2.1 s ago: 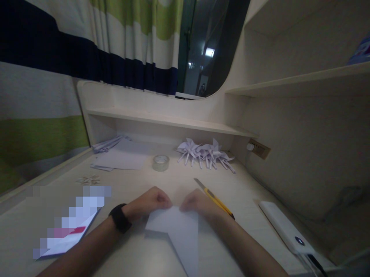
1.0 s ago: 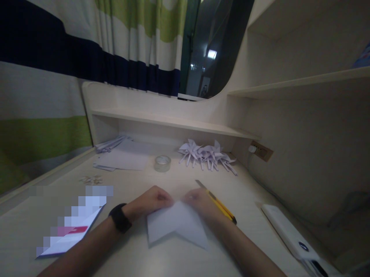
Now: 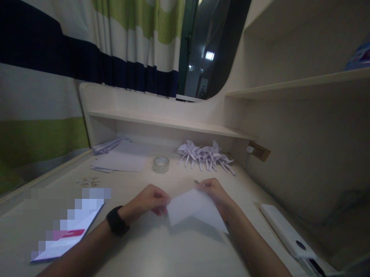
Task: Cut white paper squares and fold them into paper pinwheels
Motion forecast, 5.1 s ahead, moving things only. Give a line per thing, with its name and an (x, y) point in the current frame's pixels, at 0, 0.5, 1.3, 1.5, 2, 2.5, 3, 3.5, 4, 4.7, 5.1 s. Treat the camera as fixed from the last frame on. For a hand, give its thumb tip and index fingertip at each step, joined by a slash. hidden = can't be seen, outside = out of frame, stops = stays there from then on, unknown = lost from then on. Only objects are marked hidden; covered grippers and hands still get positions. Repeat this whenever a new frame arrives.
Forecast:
folded white paper sheet: (195, 206) (196, 202) (188, 226) (187, 225) (179, 220) (179, 219) (180, 221) (189, 212) (186, 218) stops
left hand: (173, 201)/(172, 206) (167, 184)/(168, 192) (178, 206)/(174, 213) (177, 207)/(173, 215) (170, 202)/(163, 209) (170, 201)/(168, 209) (170, 204)/(169, 207) (163, 193)/(161, 196) (169, 202)/(165, 211) (166, 208)/(170, 212) (169, 195)/(170, 197)
right hand: (196, 187)/(197, 192) (197, 183)/(199, 187) (183, 207)/(182, 207) (186, 208)/(185, 208) (198, 206)/(197, 208) (181, 205)/(184, 208) (181, 206)/(182, 209) (191, 199)/(192, 200) (185, 203)/(185, 203) stops

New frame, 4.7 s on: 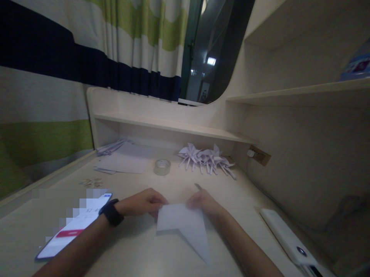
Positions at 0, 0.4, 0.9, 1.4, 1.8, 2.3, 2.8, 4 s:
folded white paper sheet: (187, 222) (186, 221) (183, 227) (177, 226) (175, 219) (179, 215) (183, 215) (176, 212)
left hand: (167, 210)/(170, 214) (170, 197)/(171, 200) (175, 207)/(175, 214) (171, 205)/(169, 212) (169, 203)/(167, 209) (163, 199)/(160, 204) (177, 226)/(184, 199) (169, 192)/(167, 198)
right hand: (187, 207)/(189, 208) (186, 206)/(188, 207) (182, 210)/(182, 212) (191, 210)/(190, 215) (193, 198)/(191, 204) (189, 202)/(192, 205) (187, 198)/(186, 201) (190, 194)/(186, 195)

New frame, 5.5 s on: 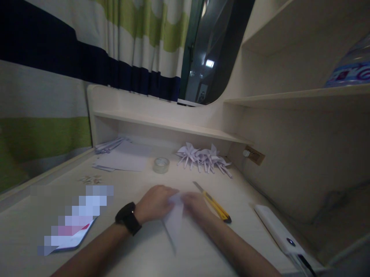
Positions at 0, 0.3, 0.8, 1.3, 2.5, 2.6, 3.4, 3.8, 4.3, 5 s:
folded white paper sheet: (174, 217) (173, 225) (175, 230) (175, 238) (182, 236) (182, 236) (182, 244) (182, 247) (184, 248) (185, 239)
yellow utility knife: (214, 203) (202, 191) (204, 194) (230, 218) (202, 221) stops
left hand: (173, 204)/(179, 194) (172, 202)/(176, 205) (174, 206)/(180, 208) (178, 214)/(184, 215) (179, 215)/(188, 214) (179, 215)/(188, 214) (190, 226)/(196, 213) (188, 226)/(193, 212) (189, 228)/(194, 213) (188, 239)/(191, 215)
right hand: (181, 201)/(180, 199) (205, 195)/(203, 193) (209, 199)/(211, 200) (234, 231)/(229, 217) (211, 231)/(202, 224) (213, 230)/(205, 226) (211, 233)/(204, 228) (213, 232)/(205, 226) (214, 230)/(205, 223) (214, 233)/(206, 227)

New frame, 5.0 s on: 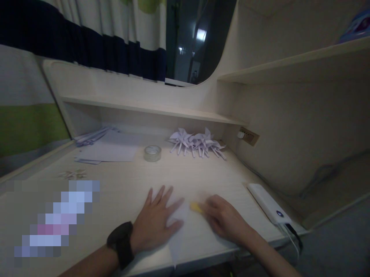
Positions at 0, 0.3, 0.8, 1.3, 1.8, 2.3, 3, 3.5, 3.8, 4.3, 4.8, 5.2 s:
folded white paper sheet: (179, 223) (177, 220) (178, 219) (177, 218) (176, 218) (175, 227) (167, 213) (167, 181) (167, 183) (168, 176) (168, 179) (169, 180)
yellow utility knife: (197, 207) (196, 208) (196, 209) (196, 210) (211, 202) (219, 194) (216, 197) (206, 196) (199, 191) (192, 196) (189, 192) (187, 195)
left hand: (182, 223)/(185, 200) (180, 223)/(175, 194) (180, 223)/(175, 195) unknown
right hand: (208, 215)/(200, 210) (207, 216)/(201, 213) (207, 217)/(201, 213) (206, 219)/(200, 215) (219, 212)/(213, 206) (225, 195)/(217, 188) (218, 193)/(211, 189) (202, 200)/(200, 189) (199, 199)/(194, 185) (193, 203)/(186, 192) (195, 201)/(188, 189) (191, 202)/(184, 192)

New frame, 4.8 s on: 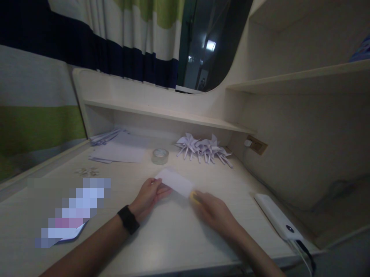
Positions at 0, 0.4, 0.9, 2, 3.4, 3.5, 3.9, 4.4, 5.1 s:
folded white paper sheet: (175, 182) (176, 184) (171, 178) (172, 185) (178, 201) (178, 201) stops
yellow utility knife: (195, 198) (193, 201) (191, 199) hidden (192, 209) (193, 209) (194, 210) stops
left hand: (166, 179)/(165, 181) (174, 186)/(176, 184) (173, 185)/(174, 181) (178, 196)/(178, 202) (173, 200)/(179, 191) stops
right hand: (201, 207)/(194, 194) (197, 208)/(190, 197) (197, 209)/(190, 195) (188, 200)/(194, 210) (192, 211)/(194, 209) (194, 213)/(194, 210) (197, 214)/(195, 214) (197, 215)/(194, 214) (197, 217)/(194, 219)

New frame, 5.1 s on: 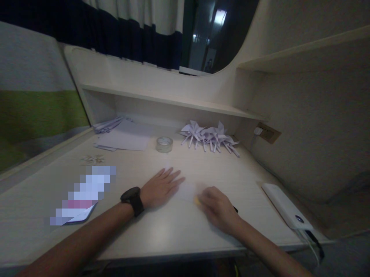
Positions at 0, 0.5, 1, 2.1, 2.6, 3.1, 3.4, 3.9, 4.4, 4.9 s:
folded white paper sheet: (184, 191) (184, 191) (184, 191) (182, 188) (185, 189) (184, 186) (185, 184) (187, 186) (188, 186) (183, 170)
yellow utility knife: (198, 201) (199, 201) (202, 206) (227, 181) (234, 184) (238, 185) stops
right hand: (202, 205)/(199, 206) (202, 204)/(199, 204) (205, 205)/(198, 203) (230, 183)/(225, 179) (226, 187)/(219, 184) (204, 199)/(197, 189) (199, 188)/(193, 184) (200, 187)/(196, 182) (209, 190)/(204, 186) (191, 160)/(194, 165)

